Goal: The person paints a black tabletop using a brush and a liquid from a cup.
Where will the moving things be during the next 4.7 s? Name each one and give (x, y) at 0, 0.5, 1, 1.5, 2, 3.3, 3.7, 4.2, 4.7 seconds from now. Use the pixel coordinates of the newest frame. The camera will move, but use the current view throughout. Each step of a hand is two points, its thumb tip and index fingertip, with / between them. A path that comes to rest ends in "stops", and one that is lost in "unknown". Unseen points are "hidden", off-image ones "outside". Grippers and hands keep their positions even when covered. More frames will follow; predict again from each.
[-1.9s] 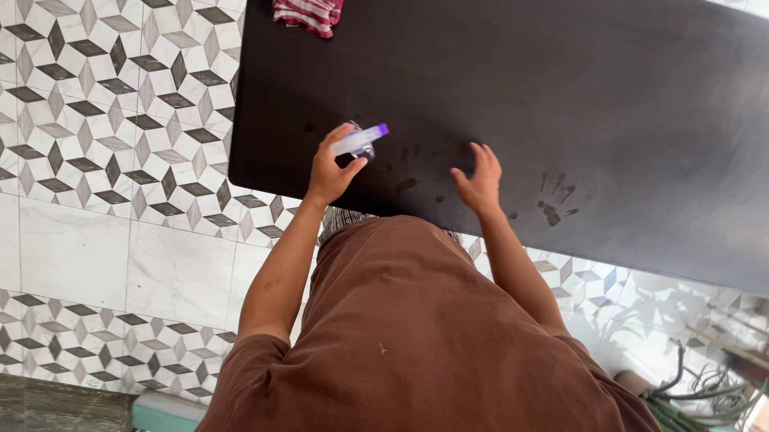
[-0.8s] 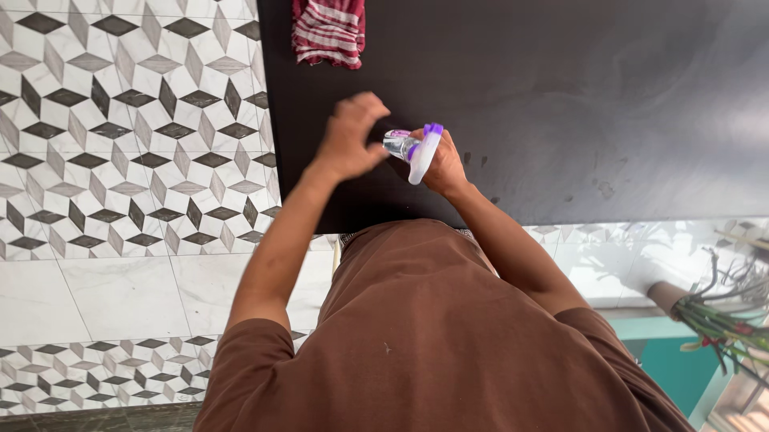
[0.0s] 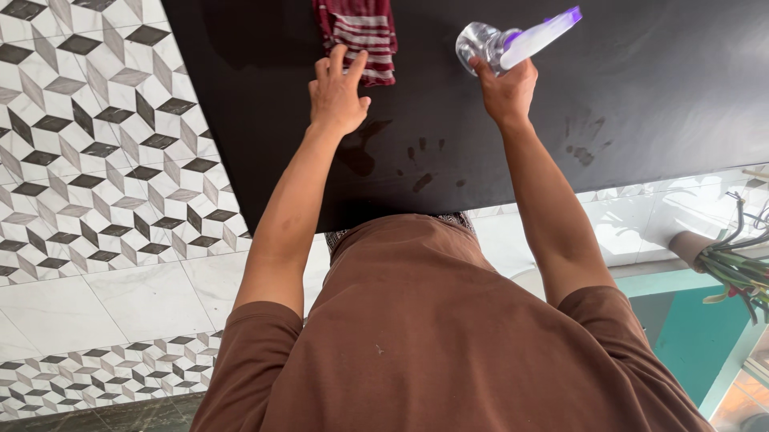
clear spray bottle with purple nozzle: (502, 47) outside outside outside stops
red and white striped cloth: (358, 36) (450, 11) outside outside stops
left hand: (367, 105)/(364, 54) (436, 84)/(447, 33) (451, 84)/(464, 30) (284, 43)/(268, 29) outside outside outside (327, 27)/outside (334, 112)/(324, 91)
right hand: (470, 58)/(496, 49) (530, 26)/(549, 10) (532, 14)/outside (532, 53)/(571, 26) (438, 105)/(443, 78) (389, 46)/(415, 7) (399, 7)/outside outside outside

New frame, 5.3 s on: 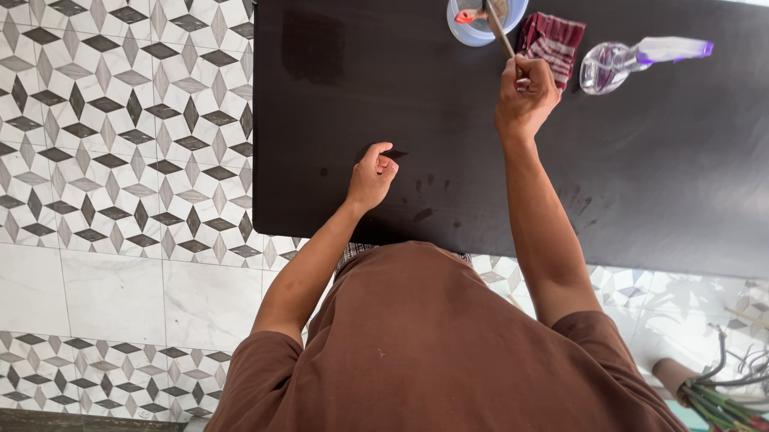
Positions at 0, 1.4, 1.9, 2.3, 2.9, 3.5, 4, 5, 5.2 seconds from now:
clear spray bottle with purple nozzle: (625, 62) (625, 62) (625, 62) (625, 62) (630, 75) (525, 156) (404, 241) (400, 259) (455, 237)
long wooden brush with black bristles: (502, 36) (489, 71) (514, 100) (510, 126) (508, 183) (312, 215) (219, 226) (208, 225) (228, 223)
left hand: (394, 166)/(390, 146) (379, 172)/(379, 158) (415, 161)/(411, 125) (473, 147)/(473, 131) (450, 196)/(454, 178) (296, 230)/(300, 215) (225, 236)/(228, 221) (222, 224)/(226, 208) (235, 220)/(239, 206)
right hand: (513, 57)/(515, 63) (491, 102)/(499, 102) (497, 134)/(504, 138) (467, 179)/(478, 166) (617, 52)/(701, 62) (517, 142)/(518, 118) (411, 236)/(407, 224) (414, 239)/(413, 219) (468, 207)/(489, 187)

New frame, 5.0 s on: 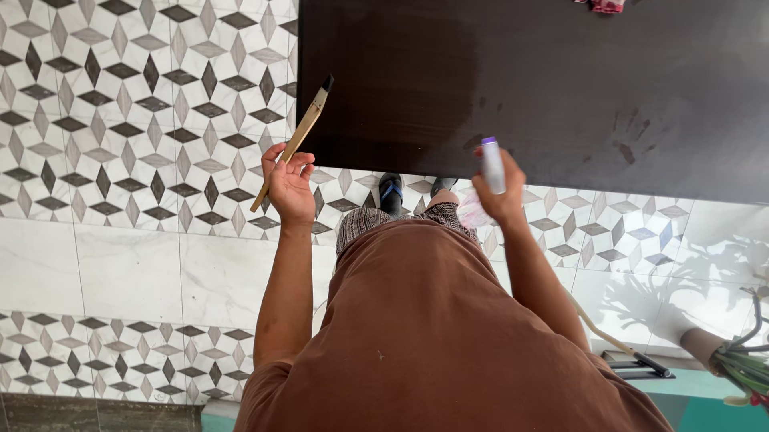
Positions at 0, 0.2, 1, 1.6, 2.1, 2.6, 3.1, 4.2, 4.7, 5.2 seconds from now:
clear spray bottle with purple nozzle: (488, 180) (560, 147) outside outside stops
long wooden brush with black bristles: (293, 142) (306, 141) (398, 158) (328, 133) (344, 76) (304, 62) (299, 59) (352, 51) (322, 51) (390, 51)
left hand: (281, 163)/(282, 147) (294, 158)/(295, 144) (387, 165)/(395, 156) (337, 148)/(324, 130) (351, 103)/(344, 82) (315, 84)/(303, 66) (305, 77)/(297, 59) (355, 78)/(350, 57) (327, 68)/(320, 51) (393, 69)/(391, 50)
right hand: (479, 175)/(479, 153) (542, 134)/(567, 111) outside (629, 22)/outside (537, 153)/(575, 129) (493, 171)/(545, 151) (485, 173)/(540, 158) (480, 175)/(534, 160) stops

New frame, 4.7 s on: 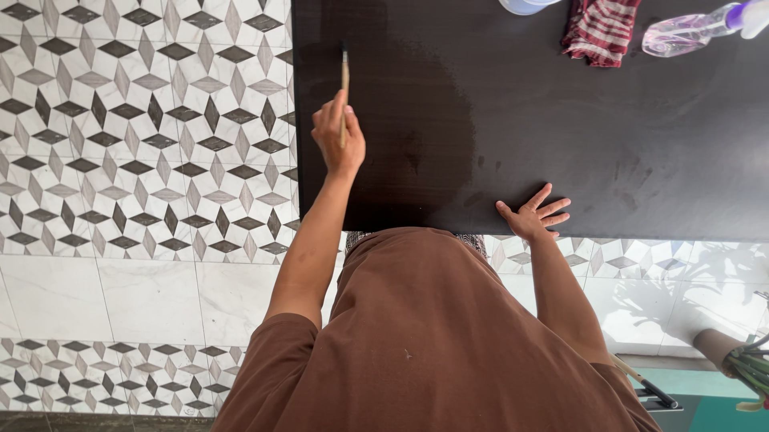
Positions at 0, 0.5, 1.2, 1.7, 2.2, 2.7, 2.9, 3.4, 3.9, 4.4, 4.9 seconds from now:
long wooden brush with black bristles: (344, 92) (410, 91) (444, 89) (449, 90) (434, 77) (421, 67) (428, 76) (431, 100) (432, 131) (435, 166) (434, 191)
left hand: (349, 108)/(342, 92) (412, 107)/(410, 90) (446, 106)/(445, 88) (448, 106)/(450, 90) (428, 86)/(436, 77) (410, 72)/(419, 68) (417, 80)/(428, 75) (423, 102)/(432, 100) (426, 132)/(434, 131) (430, 168)/(440, 166) (426, 195)/(436, 191)
right hand: (497, 204)/(551, 187) (495, 204)/(552, 187) (516, 218)/(553, 182) (510, 216)/(548, 179) (510, 214)/(548, 180) (508, 207)/(545, 184) (506, 207)/(545, 184) (508, 203)/(548, 180) (512, 206)/(550, 178) (520, 204)/(557, 176) (525, 203)/(561, 175)

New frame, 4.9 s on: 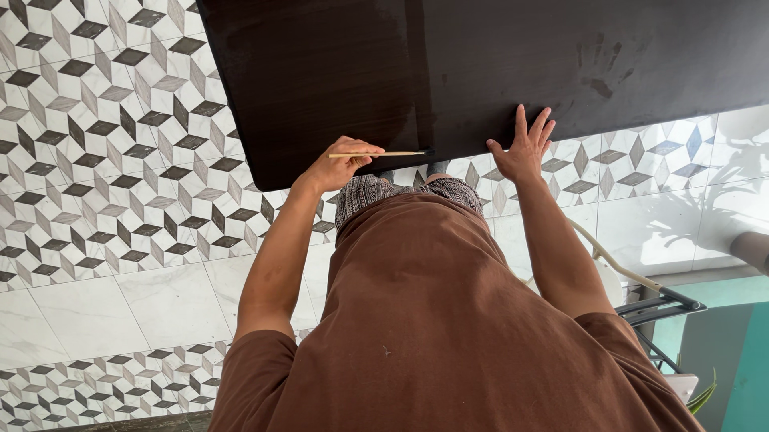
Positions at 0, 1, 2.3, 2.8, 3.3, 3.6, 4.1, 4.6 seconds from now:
long wooden brush with black bristles: (380, 154) (400, 182) (422, 195) (419, 189) (417, 180) (435, 173) (420, 170) (437, 158)
left hand: (372, 160)/(382, 153) (393, 199)/(393, 183) (424, 207)/(421, 195) (419, 201)/(417, 189) (419, 194)/(418, 182) (437, 187)/(435, 175) (420, 183)/(418, 173) (438, 172)/(437, 159)
right hand: (489, 146)/(521, 106) (512, 133)/(530, 86) (528, 127)/(538, 77) stops

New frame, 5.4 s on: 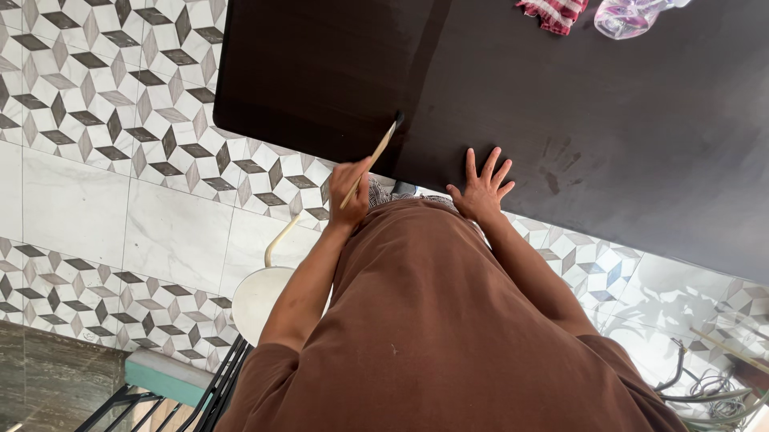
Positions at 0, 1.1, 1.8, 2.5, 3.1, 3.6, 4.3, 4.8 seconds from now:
long wooden brush with black bristles: (371, 160) (397, 74) (365, 31) (279, 8) outside (274, 11) (336, 36) (392, 42)
left hand: (366, 172)/(368, 159) (393, 91)/(395, 76) (364, 48)/(362, 31) (280, 23)/(277, 9) (267, 12)/outside (273, 31)/(271, 14) (334, 53)/(334, 35) (390, 60)/(392, 44)
right hand: (447, 189)/(471, 150) (445, 194)/(469, 157) (442, 197)/(464, 162) (444, 200)/(470, 164) (474, 205)/(499, 171) (467, 202)/(518, 163) (468, 199)/(519, 161) (460, 195)/(512, 157)

